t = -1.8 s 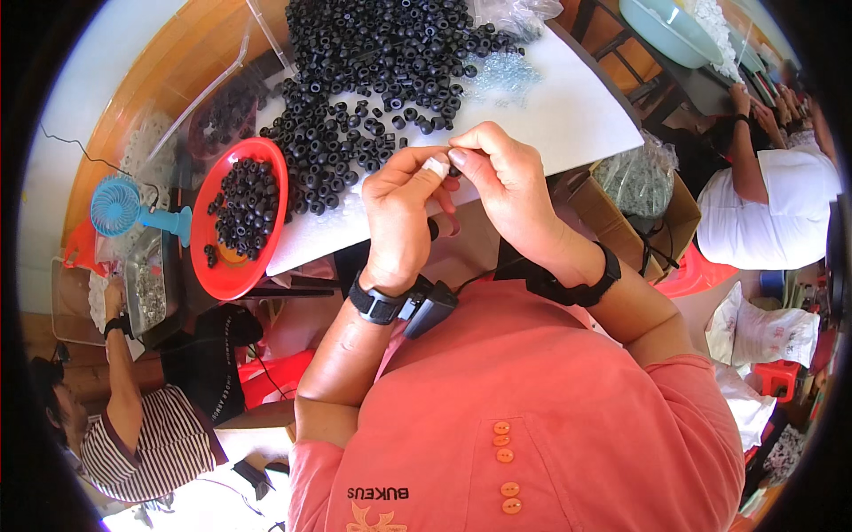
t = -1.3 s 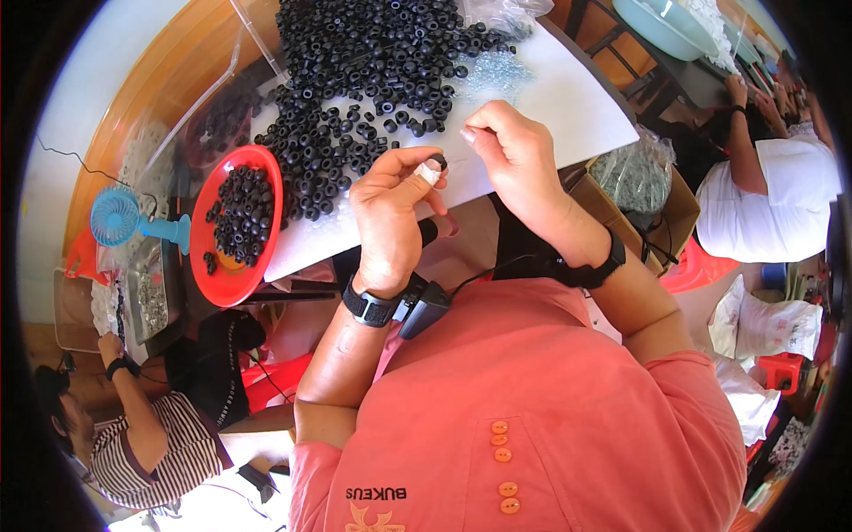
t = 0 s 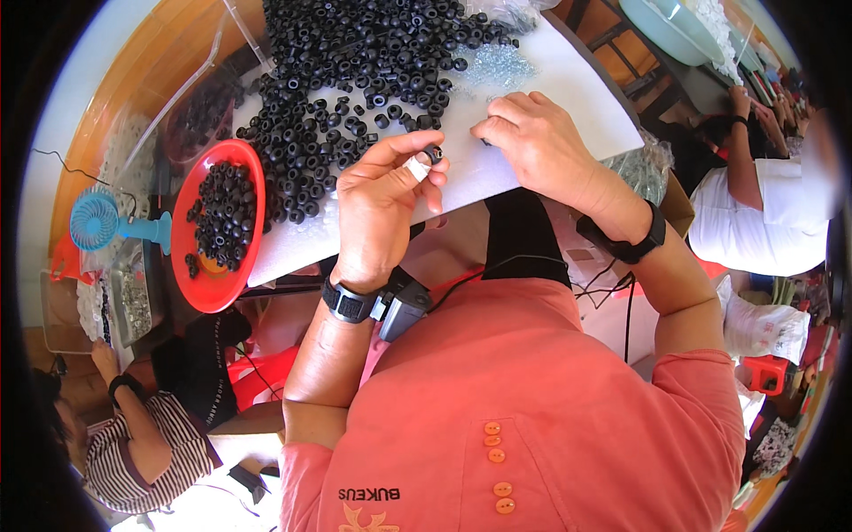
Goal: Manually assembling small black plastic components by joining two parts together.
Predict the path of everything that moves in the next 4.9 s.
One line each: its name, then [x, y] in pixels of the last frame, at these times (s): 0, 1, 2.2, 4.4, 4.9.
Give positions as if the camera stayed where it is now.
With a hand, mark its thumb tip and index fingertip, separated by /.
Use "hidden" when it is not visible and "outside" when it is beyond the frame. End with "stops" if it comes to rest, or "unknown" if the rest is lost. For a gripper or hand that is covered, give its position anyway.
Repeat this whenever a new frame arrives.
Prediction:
black round plastic shell: [433, 154] [443, 159] [444, 160] [449, 162] [461, 171]
small black plastic insert: [485, 141] [475, 141] [448, 148] hidden hidden
left hand: [423, 157]/[436, 138] [438, 158]/[445, 144] [441, 163]/[444, 154] [439, 162]/[449, 157] [451, 170]/[460, 172]
right hand: [501, 145]/[486, 136] [477, 148]/[483, 139] [454, 149]/[454, 151] [449, 183]/[463, 164] [447, 183]/[468, 164]

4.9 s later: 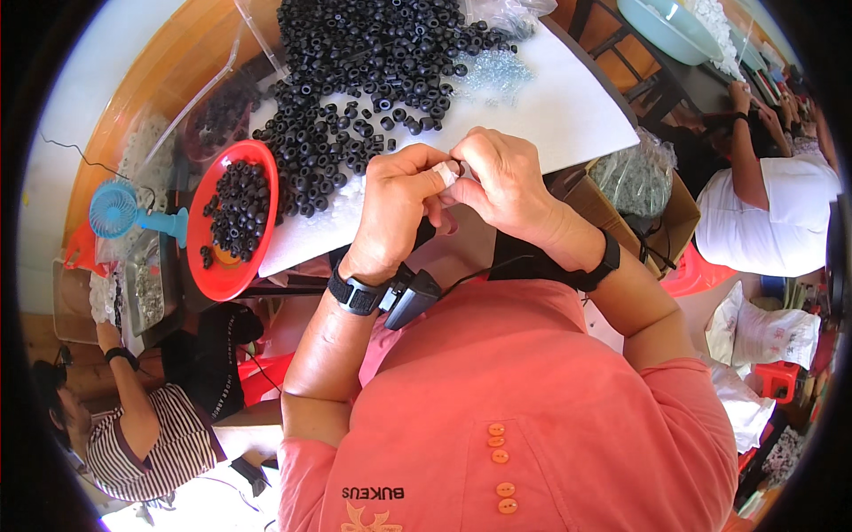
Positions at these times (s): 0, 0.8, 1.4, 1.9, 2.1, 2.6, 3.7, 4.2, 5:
left hand: [452, 166]/[461, 170] [442, 180]/[455, 165] [452, 181]/[462, 164] [451, 173]/[462, 158] [455, 173]/[465, 158] [458, 170]/[464, 159] [464, 167]/[463, 161] [459, 163]/[459, 160] [456, 159]/[456, 156]
right hand: [449, 180]/[468, 160] [466, 171]/[469, 155] [471, 166]/[472, 151] [475, 162]/[473, 156] [478, 156]/[478, 151] [483, 157]/[489, 151] [481, 152]/[484, 147] stops

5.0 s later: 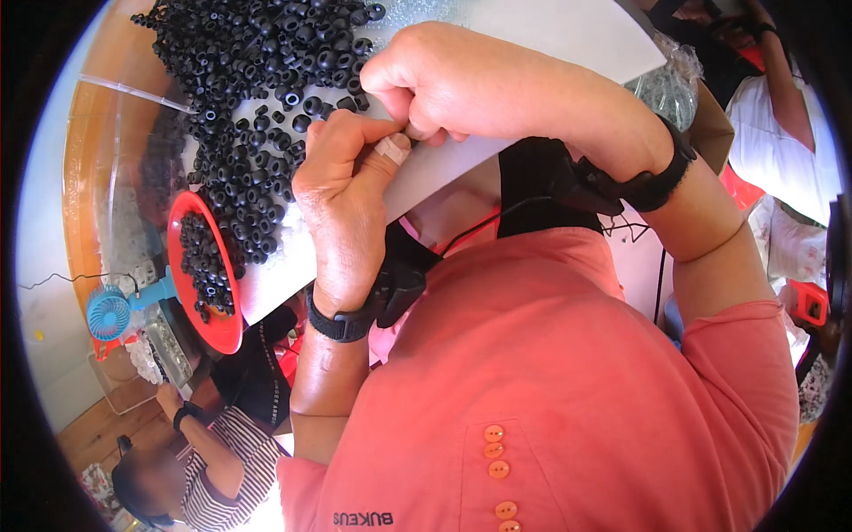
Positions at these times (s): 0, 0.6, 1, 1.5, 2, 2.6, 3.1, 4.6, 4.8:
black round plastic shell: hidden hidden hidden hidden hidden [407, 131] [422, 124] [399, 155] [398, 151]
left hand: [400, 141]/[400, 137] [398, 144]/[395, 137] [398, 141]/[395, 135] [399, 143]/[398, 141] [397, 135]/[393, 126] [384, 131]/[384, 114] [412, 146]/[401, 133] [393, 145]/[381, 152] [394, 153]/[381, 152]
right hand: [431, 123]/[430, 110] [428, 134]/[424, 122] [420, 133]/[421, 120] [415, 119]/[407, 120] [410, 113]/[392, 109] [414, 87]/[401, 58] [420, 88]/[411, 60] [433, 133]/[423, 116] [433, 135]/[426, 119]

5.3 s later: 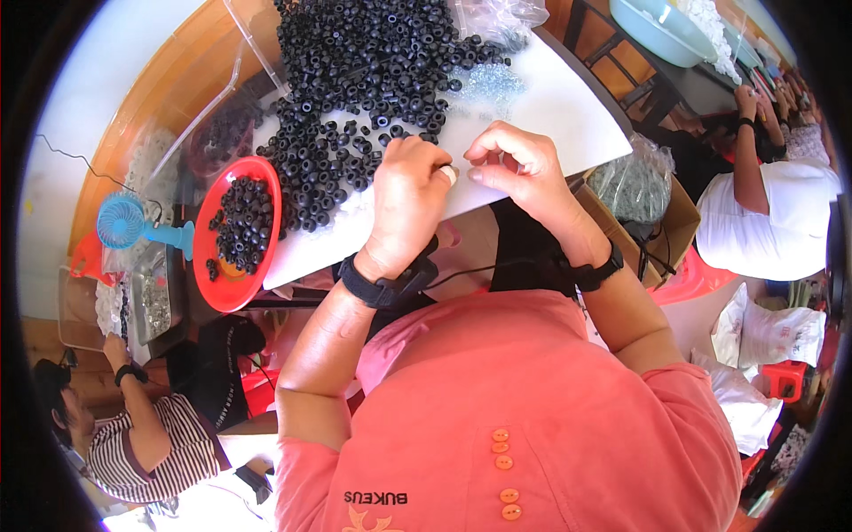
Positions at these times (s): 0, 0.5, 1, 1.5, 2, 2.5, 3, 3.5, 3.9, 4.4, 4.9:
left hand: [446, 169]/[444, 161] [449, 164]/[454, 158] [438, 159]/[449, 162] [439, 165]/[448, 166] [432, 155]/[447, 167] [434, 163]/[445, 154] [440, 167]/[446, 160] [442, 167]/[450, 165] [438, 163]/[453, 167] [438, 169]/[450, 166] [431, 179]/[436, 163]
right hand: [477, 174]/[477, 162] [457, 175]/[461, 156] [447, 168]/[452, 149] [446, 173]/[450, 153] [444, 172]/[456, 158] [446, 171]/[458, 153] [449, 182]/[444, 155] [445, 176]/[453, 158] [445, 181]/[471, 167] stops

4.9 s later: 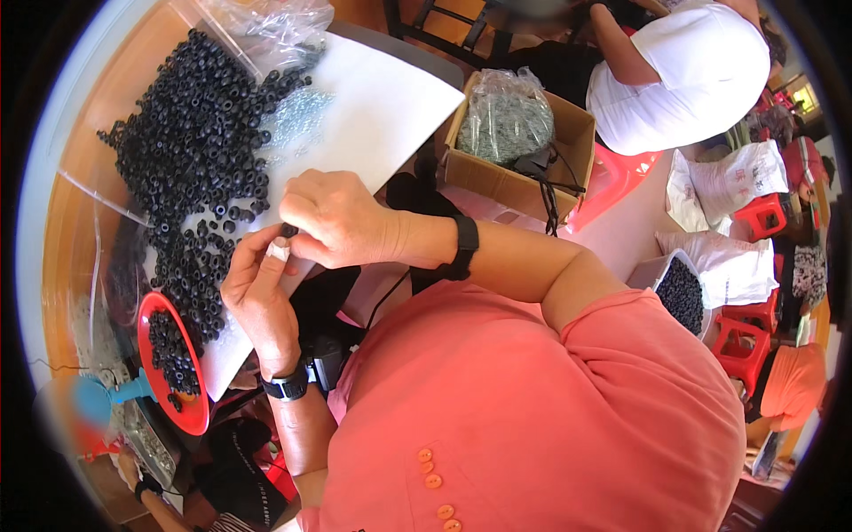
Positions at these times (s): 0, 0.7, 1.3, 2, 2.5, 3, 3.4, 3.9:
black round plastic shell: [289, 230] [303, 207] hidden hidden hidden hidden hidden hidden
left hand: [278, 244]/[277, 225] [293, 244]/[291, 232] [301, 243]/[301, 233] [292, 250]/[292, 241] [303, 253]/[299, 238] [307, 250]/[304, 233] [311, 244]/[306, 233] [285, 256]/[287, 245]
right hand: [294, 237]/[303, 220] [304, 221]/[301, 201] [266, 8]/outside [270, 69]/[269, 58] [295, 53]/[293, 51] [284, 33]/[264, 24] [262, 41]/[250, 40] [278, 173]/[262, 172]

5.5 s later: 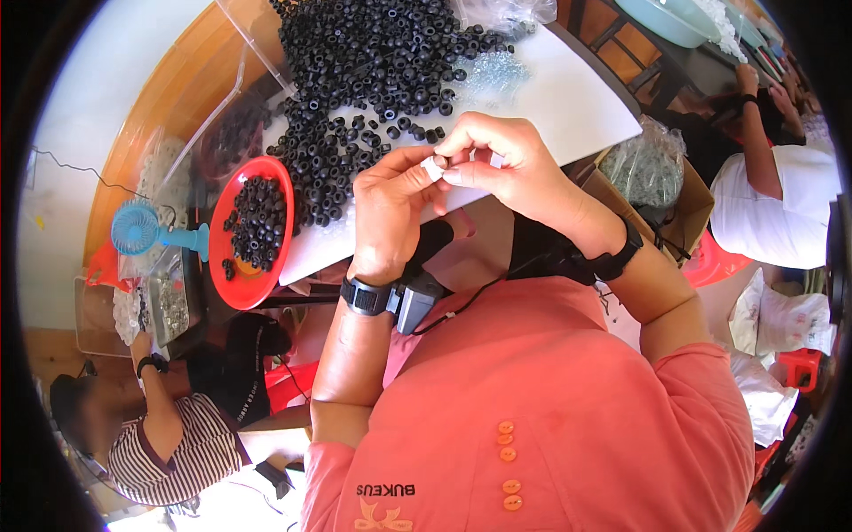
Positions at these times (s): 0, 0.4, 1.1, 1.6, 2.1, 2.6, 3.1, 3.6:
black round plastic shell: [441, 161] [426, 150] [415, 167] [422, 173] [430, 168] stops
left hand: [435, 159]/[443, 156] [422, 166]/[429, 152] [401, 176]/[412, 160] [414, 182]/[421, 168] [420, 176]/[429, 165] stops
right hand: [454, 173]/[451, 160] [533, 407]/[536, 364] [526, 326]/[528, 304] [521, 103]/[517, 95] [493, 110]/[478, 102] [486, 119]/[473, 117] [465, 125]/[464, 119] [447, 145]/[446, 142]

